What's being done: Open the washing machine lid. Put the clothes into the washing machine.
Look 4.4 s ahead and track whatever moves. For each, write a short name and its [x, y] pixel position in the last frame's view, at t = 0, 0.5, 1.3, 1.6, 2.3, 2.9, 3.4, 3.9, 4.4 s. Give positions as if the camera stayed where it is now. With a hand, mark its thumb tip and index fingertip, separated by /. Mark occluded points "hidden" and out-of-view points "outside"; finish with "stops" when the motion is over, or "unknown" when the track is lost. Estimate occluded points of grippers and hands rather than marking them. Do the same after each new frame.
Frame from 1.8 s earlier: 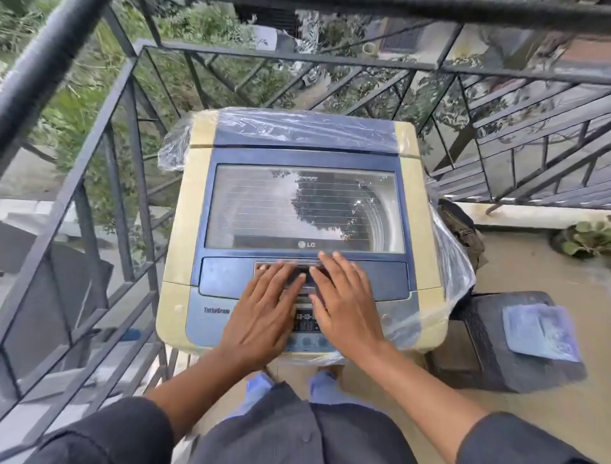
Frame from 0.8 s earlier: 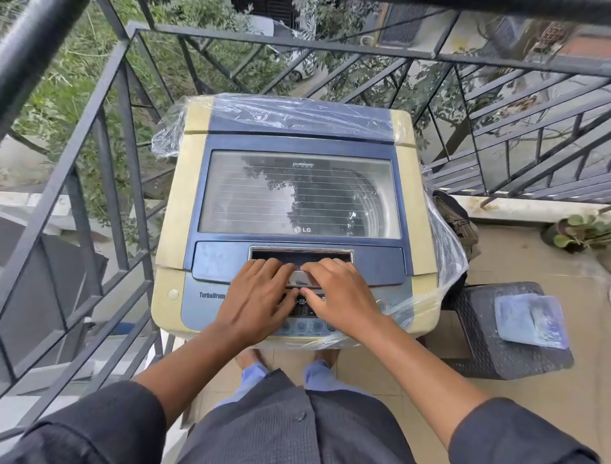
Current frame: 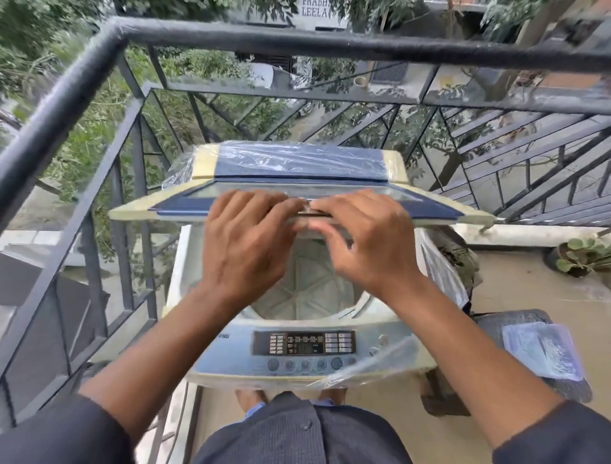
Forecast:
washing machine lid with glass window: [304, 194] [306, 151] [303, 131] [304, 131] [296, 132] stops
left hand: [295, 215]/[295, 198] [303, 123]/[291, 61] [310, 108]/[295, 46] [308, 105]/[296, 43] [306, 126]/[295, 51] [311, 146]/[304, 79] [357, 217]/[367, 176] [464, 219]/[460, 199] [466, 250]/[464, 231]
right hand: [319, 217]/[319, 202] [318, 94]/[318, 81] [316, 105]/[329, 44] [316, 105]/[329, 43] [324, 106]/[335, 44] [334, 130]/[351, 71] [386, 211]/[412, 176] [475, 233]/[482, 219] [451, 293]/[458, 262]

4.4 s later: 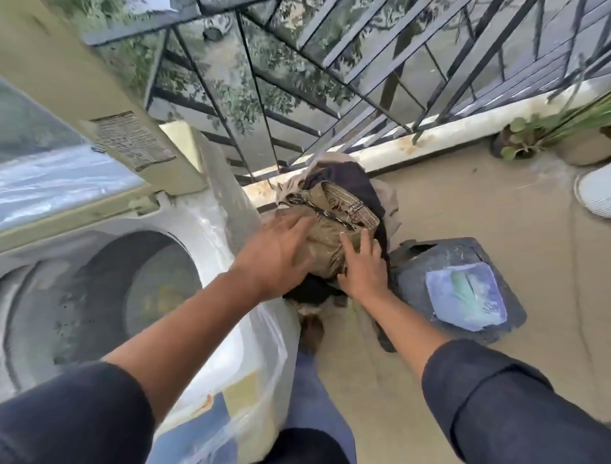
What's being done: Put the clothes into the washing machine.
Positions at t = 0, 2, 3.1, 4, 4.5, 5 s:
khaki brown shorts: [329, 225] [304, 210] outside [164, 375] stops
left hand: [309, 251]/[310, 217] [227, 203]/[250, 183] [38, 381]/[31, 327] [69, 362]/[87, 334] [169, 293]/[181, 256] [315, 243]/[315, 224]
right hand: [340, 277]/[344, 234] [352, 243]/[355, 225] [72, 374]/[83, 325] [98, 347]/[105, 329] [223, 281]/[214, 263] [348, 259]/[349, 244]

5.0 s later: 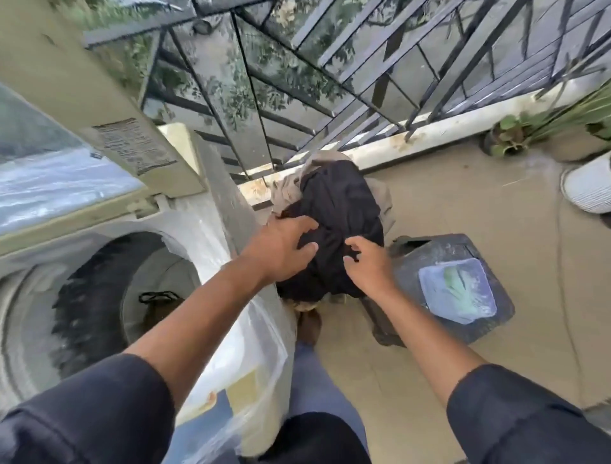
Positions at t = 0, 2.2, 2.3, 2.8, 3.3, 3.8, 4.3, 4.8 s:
dark purple-black garment: [332, 225] [293, 207] [295, 213] [300, 210] [295, 162] [295, 196] [277, 226] [275, 166]
left hand: [313, 243]/[313, 224] [240, 184]/[276, 178] [244, 198]/[270, 179] [300, 191]/[289, 190] [257, 143]/[248, 116] [260, 183]/[241, 163] [262, 226]/[264, 187] [162, 174]/[192, 153]
right hand: [345, 257]/[345, 242] [347, 205]/[338, 206] [353, 196]/[337, 186] [309, 196]/[290, 178] [301, 286]/[315, 247] [366, 202]/[354, 192] [258, 262]/[212, 218] [320, 235]/[290, 251]

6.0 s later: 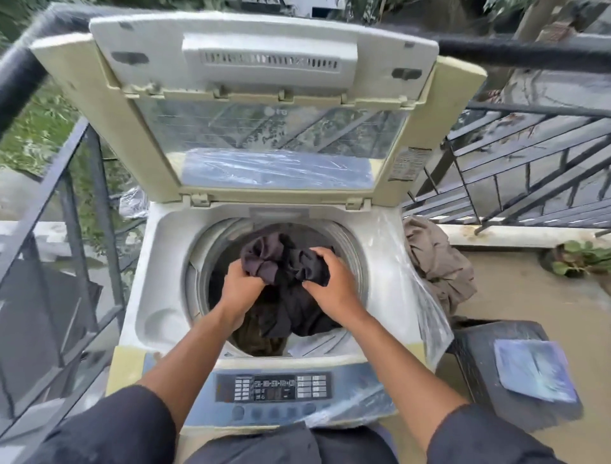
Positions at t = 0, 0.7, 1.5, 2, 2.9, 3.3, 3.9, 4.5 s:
dark purple-black garment: [284, 282] [303, 285] stops
large beige cloth: [439, 263] [439, 263] [439, 263] [446, 260] [452, 255] [455, 265] [451, 253] [487, 255]
left hand: [273, 276]/[275, 263] [283, 290]/[288, 274] [377, 251]/[391, 242] [457, 261]/[462, 259] [445, 292]/[437, 257] [464, 263]/[473, 265] [504, 227]/[508, 222] [501, 253]/[486, 224]
right hand: [302, 283]/[309, 251] [312, 282]/[313, 262] [429, 264]/[428, 250] [446, 295]/[447, 282] [478, 262]/[474, 271] [555, 239]/[533, 247] [497, 281]/[491, 276] [585, 243]/[585, 258]

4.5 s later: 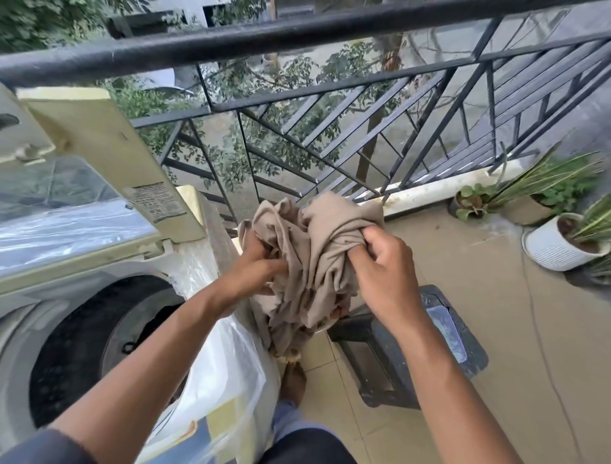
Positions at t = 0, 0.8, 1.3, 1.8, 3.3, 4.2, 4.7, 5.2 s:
large beige cloth: [307, 263] [282, 256] [287, 264] [290, 260] [281, 262] [259, 243] [268, 247] [267, 247]
left hand: [289, 271]/[283, 236] [263, 254]/[258, 217] [261, 257]/[262, 233] [281, 274]/[279, 248] [263, 236]/[229, 208] [221, 234]/[213, 212] [243, 236]/[230, 216] [259, 254]/[270, 250]
right hand: [354, 240]/[353, 259] [319, 278]/[339, 239] [356, 261]/[346, 262] [319, 230]/[307, 232] [332, 241]/[326, 244] [329, 290]/[327, 247] [348, 243]/[341, 253] [291, 246]/[274, 223]

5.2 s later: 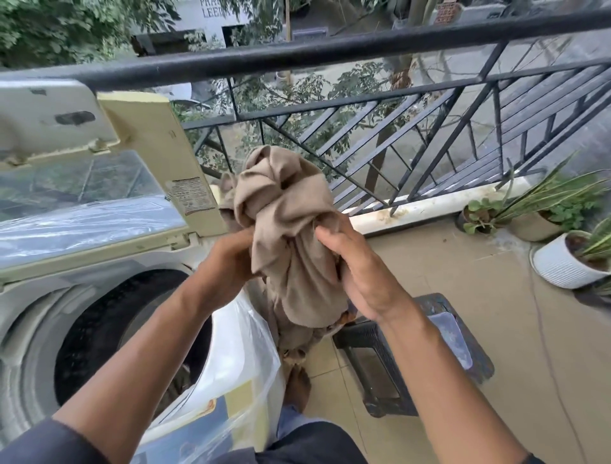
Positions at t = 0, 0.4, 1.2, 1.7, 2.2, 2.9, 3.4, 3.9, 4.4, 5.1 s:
large beige cloth: [288, 239] [282, 242] [273, 226] [304, 228] [296, 218] [292, 207] [293, 217] [318, 215] [310, 219] [305, 222]
left hand: [286, 240]/[295, 237] [285, 251]/[273, 225] [270, 231]/[251, 204] [280, 214]/[252, 187] [317, 245]/[302, 224] [274, 196]/[260, 176] [263, 212]/[258, 208] [264, 210]/[259, 218] [310, 253]/[298, 228] [287, 212]/[241, 177]
right hand: [315, 233]/[300, 213] [336, 212]/[295, 222] [343, 275]/[342, 275] [372, 211]/[362, 207] [301, 228]/[281, 221] [339, 295]/[354, 274] [371, 260]/[363, 256] [343, 207]/[326, 186] [300, 218]/[276, 207] [385, 217]/[384, 211]

